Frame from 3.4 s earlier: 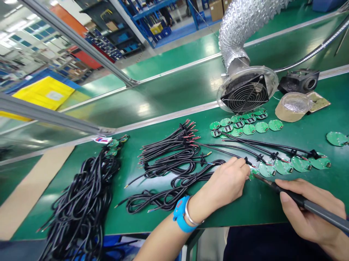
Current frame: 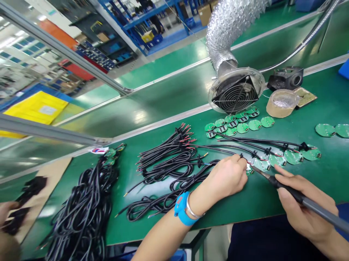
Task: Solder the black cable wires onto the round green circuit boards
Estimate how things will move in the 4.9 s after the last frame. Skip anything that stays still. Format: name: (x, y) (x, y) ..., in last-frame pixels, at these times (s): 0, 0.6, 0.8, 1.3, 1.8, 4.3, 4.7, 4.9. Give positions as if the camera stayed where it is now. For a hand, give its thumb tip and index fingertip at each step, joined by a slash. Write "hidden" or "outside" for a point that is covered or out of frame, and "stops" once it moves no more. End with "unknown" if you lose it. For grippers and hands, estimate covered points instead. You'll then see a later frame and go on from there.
soldering iron: (300, 197) (303, 188) (307, 197) (296, 205) (296, 206) (304, 178) (308, 180) (308, 180)
coiled black cable: (169, 171) (169, 171) (169, 171) (169, 171) (169, 171) (169, 179) (187, 178) (186, 179)
left hand: (242, 172)/(242, 172) (241, 175)/(240, 176) (244, 174)/(241, 175) (245, 173)/(242, 175) (245, 172)/(243, 176) (233, 179)/(241, 172) (270, 184)/(269, 175) (277, 174)/(270, 176)
right hand: (280, 188)/(276, 178) (283, 183)/(279, 171) (284, 188)/(281, 184) (274, 193)/(272, 189) (273, 192)/(271, 189) (282, 172)/(279, 165) (279, 171)/(281, 162) (280, 174)/(283, 166)

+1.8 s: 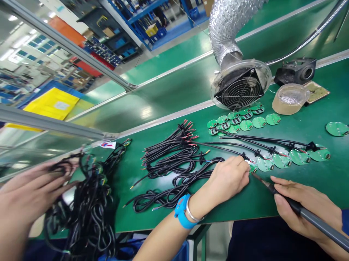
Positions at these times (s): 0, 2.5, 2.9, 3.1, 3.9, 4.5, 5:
soldering iron: (300, 210) (310, 180) (315, 183) (316, 184) (313, 194) (307, 178) (325, 180)
coiled black cable: (172, 165) (170, 175) (189, 174) (188, 175) (183, 178) (189, 174) (189, 174)
left hand: (247, 171)/(245, 175) (234, 179)/(242, 173) (273, 185)/(272, 175) (281, 176)/(273, 177) (266, 169)/(261, 174) (255, 158)/(256, 163) (259, 167)/(260, 170)
right hand: (276, 194)/(274, 190) (287, 173)/(283, 165) (283, 172)/(286, 163) (284, 176)/(288, 167) (278, 179)/(282, 172) (291, 171)/(284, 156) (312, 180)/(303, 167)

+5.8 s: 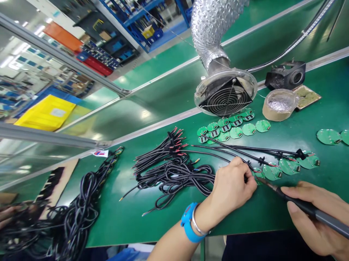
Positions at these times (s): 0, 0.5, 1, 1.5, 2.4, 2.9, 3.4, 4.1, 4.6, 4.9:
soldering iron: (311, 210) (325, 218) (319, 223) (313, 226) (317, 203) (314, 207) (312, 207) (314, 219) (314, 223) (313, 225)
left hand: (249, 178)/(249, 182) (250, 179)/(251, 179) (254, 181)/(252, 184) (252, 180)/(251, 181) (251, 183)/(252, 185) (254, 189)/(255, 185) (251, 185)/(251, 186) (251, 181)/(252, 184) (252, 182)/(252, 184) (253, 180)/(256, 180)
right hand: (293, 198)/(286, 194) (305, 206)/(298, 198) (297, 208)/(290, 201) (291, 207)/(282, 203) (291, 195)/(289, 182) (289, 198)/(287, 184) (288, 199)/(285, 184) (292, 208)/(287, 199) (291, 208)/(284, 201) (291, 208)/(285, 205)

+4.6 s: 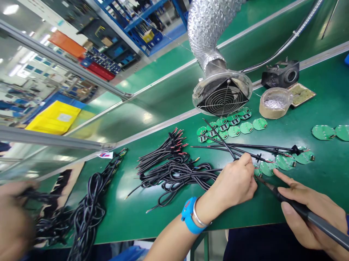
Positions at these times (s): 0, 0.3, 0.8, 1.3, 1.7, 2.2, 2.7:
soldering iron: (305, 213) (304, 214) (315, 209) (324, 205) (322, 207) (323, 209) (313, 209)

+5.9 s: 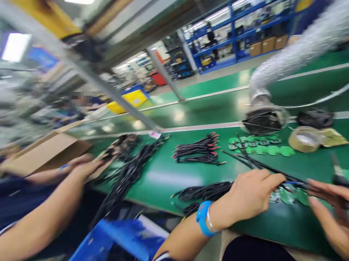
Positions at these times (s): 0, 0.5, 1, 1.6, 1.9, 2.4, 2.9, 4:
soldering iron: hidden (340, 212) (310, 222) outside outside outside outside outside
coiled black cable: (204, 194) (218, 193) (218, 193) (218, 191) stops
left hand: (272, 187)/(284, 180) (295, 198)/(299, 197) (286, 178)/(281, 185) (280, 193)/(280, 199) (283, 192)/(282, 198) (283, 191)/(282, 196) (282, 191)/(282, 197) (288, 198)/(285, 200)

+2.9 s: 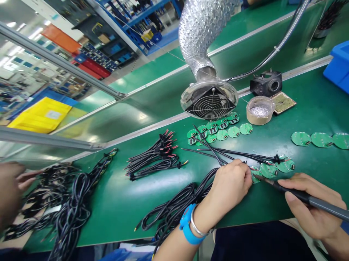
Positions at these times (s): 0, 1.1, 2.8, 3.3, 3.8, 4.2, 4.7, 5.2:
soldering iron: (308, 199) (317, 219) (315, 223) (304, 226) (308, 227) (316, 216) (326, 203) (314, 215)
coiled black cable: (176, 207) (173, 208) (190, 195) (170, 210) (170, 210) (171, 209) (176, 208) (177, 208)
left hand: (246, 174)/(247, 180) (252, 180)/(250, 182) (245, 176)/(248, 180) (249, 177)/(248, 181) (249, 176)/(248, 182) (248, 180)/(249, 181) (252, 183)/(250, 185) (251, 180)/(248, 183)
right hand: (286, 191)/(281, 185) (298, 203)/(288, 198) (297, 208)/(291, 202) (284, 207)/(278, 204) (285, 210)/(281, 206) unknown

